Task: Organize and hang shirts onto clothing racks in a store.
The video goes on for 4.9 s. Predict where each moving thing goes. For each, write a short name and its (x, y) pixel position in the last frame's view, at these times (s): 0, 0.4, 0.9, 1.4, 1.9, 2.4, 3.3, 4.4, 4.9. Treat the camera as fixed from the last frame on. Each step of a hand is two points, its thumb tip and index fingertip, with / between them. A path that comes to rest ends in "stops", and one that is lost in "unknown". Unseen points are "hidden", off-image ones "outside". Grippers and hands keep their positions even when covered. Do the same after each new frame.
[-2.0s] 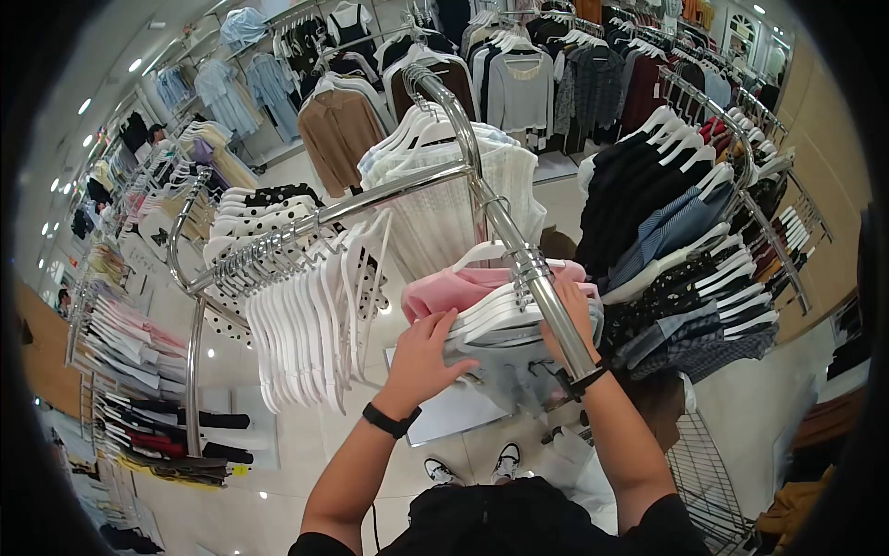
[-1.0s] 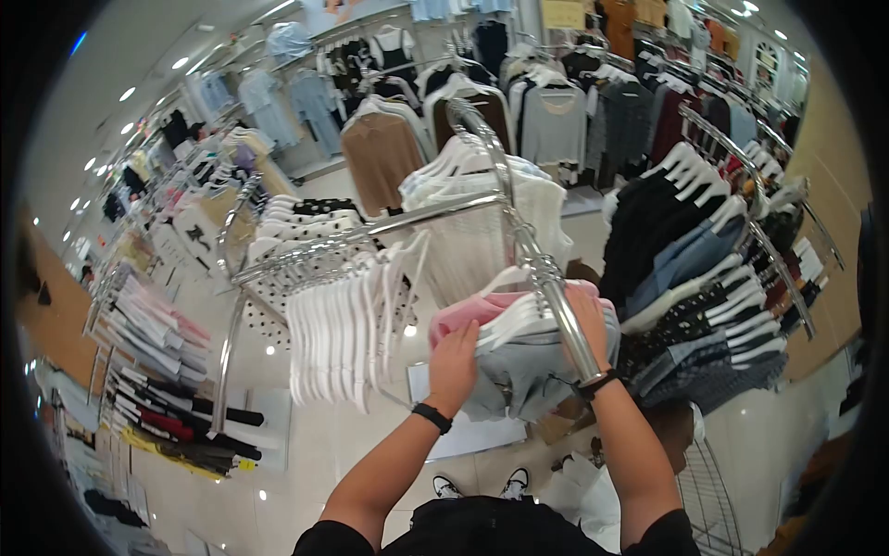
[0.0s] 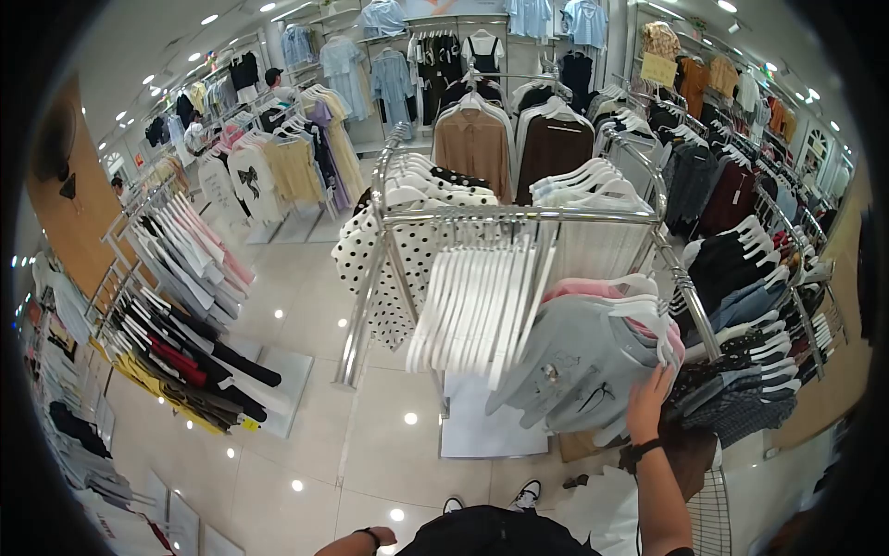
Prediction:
gray printed shirt: (583, 364) (605, 370) stops
white plastic hanger: (538, 299) (538, 299) (534, 305) (533, 301) (561, 327) (521, 522) outside (603, 542) (499, 533)
white T-shirt with pink print: (611, 507) (611, 507) (611, 507) (611, 507) (611, 507) (611, 507) (643, 531) (599, 550) (522, 541)
left hand: (399, 538)/(394, 536) (391, 533)/(390, 533) (399, 523)/(401, 521) (390, 536)/(392, 534) (391, 538)/(394, 538) (416, 529)/(419, 532) (649, 534)/(654, 521) (593, 554)/(595, 544) (500, 543)/(506, 538)
right hand: (637, 383)/(656, 362) (537, 370)/(546, 350) (520, 325)/(536, 317) (515, 320)/(518, 315) (537, 382)/(537, 382) (551, 544)/(554, 542) outside (641, 551)/(639, 541) (536, 541)/(529, 531)

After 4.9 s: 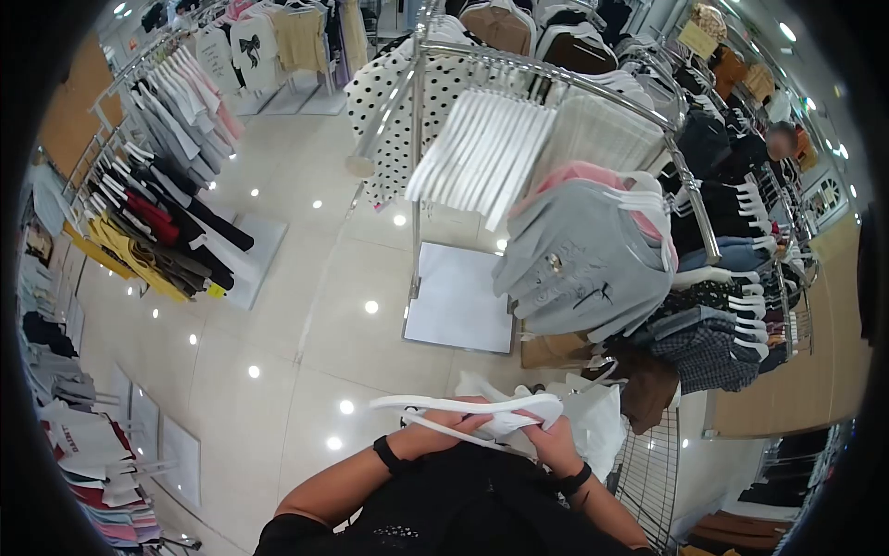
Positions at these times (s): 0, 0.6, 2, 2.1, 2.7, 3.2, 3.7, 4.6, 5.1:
white plastic hanger: (479, 409) (502, 343) (460, 303) (459, 312) (557, 279) (550, 270) (534, 289) (535, 331) (510, 316)
white T-shirt with pink print: (500, 424) (611, 283) (639, 252) (630, 257) (586, 271) (593, 269) (581, 273) (560, 283) (532, 311)
left hand: (490, 413)/(494, 409) (499, 328)/(497, 334) (552, 308)/(543, 313) (544, 303)/(534, 305) (481, 310)/(480, 301) (521, 276)/(526, 286) (538, 267)/(545, 278) (542, 269)/(537, 291) (522, 268)/(519, 289)
right hand: (523, 420)/(516, 408) (559, 351)/(549, 350) (507, 339)/(498, 320) (512, 338)/(507, 328) (577, 312)/(578, 306) (598, 301)/(591, 292) (638, 258)/(609, 277) (608, 260)/(583, 282) (596, 284)/(571, 307)

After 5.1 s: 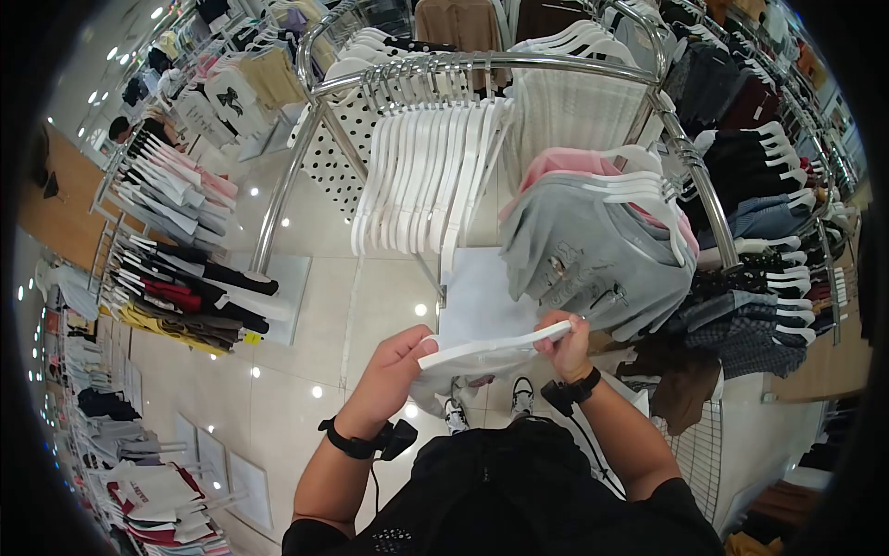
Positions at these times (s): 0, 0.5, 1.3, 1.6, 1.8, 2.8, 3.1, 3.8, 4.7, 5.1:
white plastic hanger: (493, 346) (487, 359) (504, 366) (489, 379) (496, 394) (664, 258) (645, 237) (648, 220) stops
white T-shirt with pink print: (469, 373) (469, 372) (489, 365) (490, 383) (499, 400) (615, 311) (596, 290) (592, 280) stops
white T-shirt with black print: hidden hidden (622, 428) (622, 428) (622, 428) (622, 428) (622, 428) (622, 428) (626, 444) (627, 447)
left hand: (436, 337)/(439, 358) (437, 339)/(440, 363) (429, 353)/(426, 358) (448, 381)/(446, 376) (456, 401)/(458, 392) (469, 413)/(469, 406) (430, 451)/(432, 451) (437, 442)/(440, 442) (471, 473)/(471, 472) (487, 495)/(484, 492)
right hand: (575, 308)/(549, 337) (560, 308)/(537, 334) (500, 363)/(508, 364) (495, 373)/(501, 381) (508, 382)/(512, 395) (707, 237)/(701, 240) (676, 215)/(672, 230) (631, 427)/(660, 411) (629, 489)/(638, 482) (642, 469)/(650, 458)

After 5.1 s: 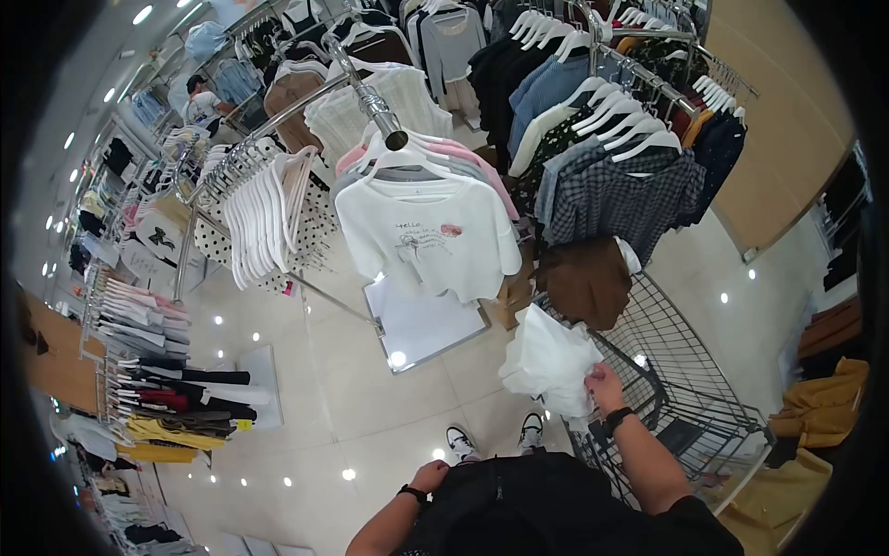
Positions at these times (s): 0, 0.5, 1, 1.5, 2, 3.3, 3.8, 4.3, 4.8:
white T-shirt with black print: (551, 361) (555, 359) (553, 361) (561, 369) (516, 421) (307, 462) (317, 452) (321, 384) (307, 346)
left hand: (446, 464)/(447, 464) (448, 455)/(449, 456) (448, 463)/(448, 462) (472, 440)/(472, 429) (494, 446)/(509, 413) (328, 480)/(331, 465) (313, 451)/(316, 443) (309, 403)/(310, 405) (295, 352)/(297, 353)
right hand: (587, 376)/(592, 362) (584, 370)/(601, 357) (580, 366)/(584, 357) (562, 388)/(560, 388) (516, 448)/(497, 437) (335, 463)/(343, 459) (320, 446)/(325, 439) (335, 359)/(342, 355) (282, 215)/(288, 217)

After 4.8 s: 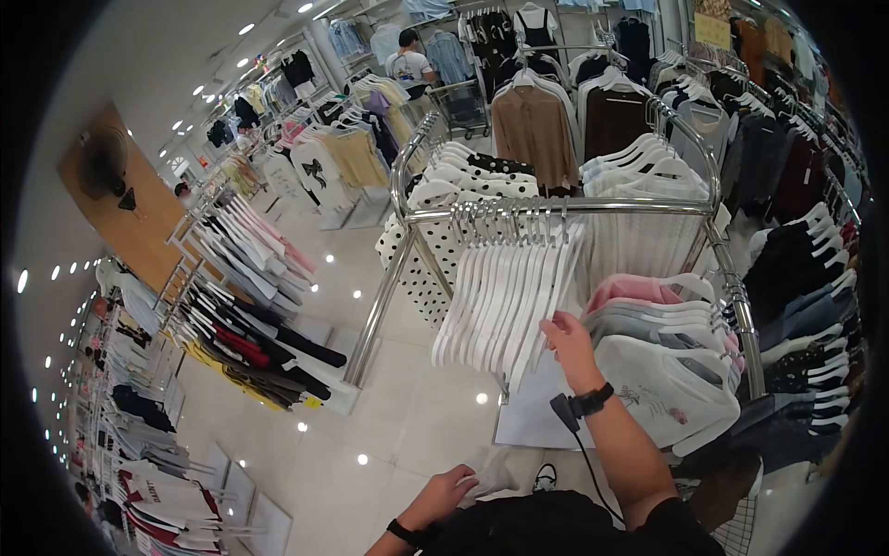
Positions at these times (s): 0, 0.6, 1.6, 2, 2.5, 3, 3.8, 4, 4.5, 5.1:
white T-shirt with black print: (489, 473) (518, 457) (505, 456) (493, 461) (512, 471) (518, 468) (637, 465) (662, 448) (640, 427) (662, 419)
white plastic hanger: (558, 292) (585, 295) (629, 425) (504, 451) (547, 442) (524, 462) (671, 466) (710, 436) (689, 400) (707, 392)
left hand: (476, 478)/(472, 473) (496, 451)/(496, 449) (495, 445)/(498, 451) (459, 419)/(460, 426) (473, 449)/(476, 453) (475, 428)/(476, 435) (635, 460)/(642, 447) (637, 454)/(651, 430) (604, 418)/(604, 403) (629, 412)/(638, 386)
right hand: (544, 321)/(546, 323) (571, 340)/(574, 345) (668, 461)/(613, 473) (589, 469)/(559, 474) (591, 459)/(558, 463) (589, 465)/(570, 475) (669, 456)/(670, 454) (723, 414)/(719, 425) (713, 380)/(714, 392) (736, 419)/(742, 407)

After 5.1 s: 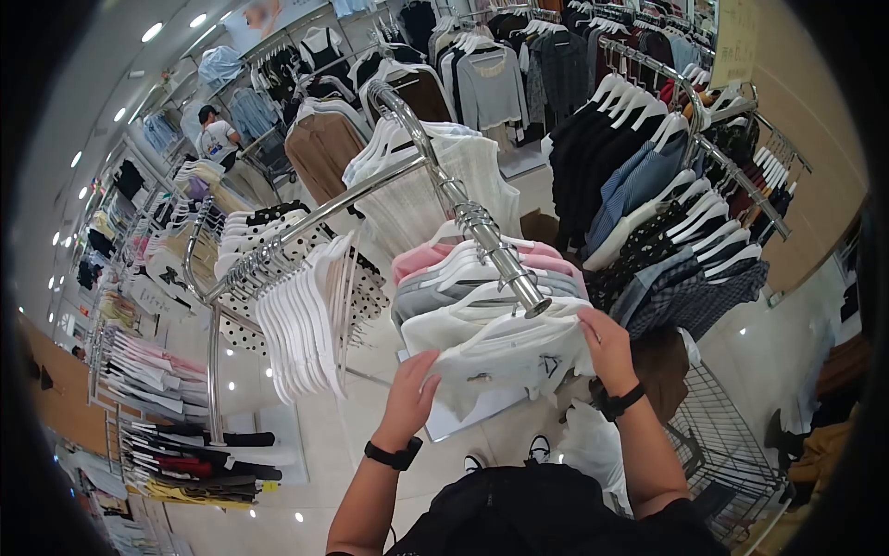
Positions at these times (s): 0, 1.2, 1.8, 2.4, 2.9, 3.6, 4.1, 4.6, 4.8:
white plastic hanger: hidden (327, 298) (321, 315) (322, 331) (432, 462) (614, 548) (637, 531) (623, 542) (628, 550)
white T-shirt with dark lettering: (590, 445) (590, 445) (590, 445) (590, 445) (590, 445) (590, 445) (626, 454) (617, 453) (648, 473)
left hand: (439, 373)/(433, 347) (411, 479)/(413, 477) (372, 496)/(379, 496) (381, 488)/(387, 488) (405, 475)/(413, 477) (613, 489)/(617, 478) (645, 481)/(641, 479) (631, 470)/(623, 468) (666, 499)/(652, 502)
right hand: (582, 324)/(582, 310) (458, 400)/(453, 394) (313, 338)/(318, 316) (319, 347)/(320, 349) (464, 519)/(470, 514) (650, 544)/(647, 542) (658, 537)/(654, 537) stops

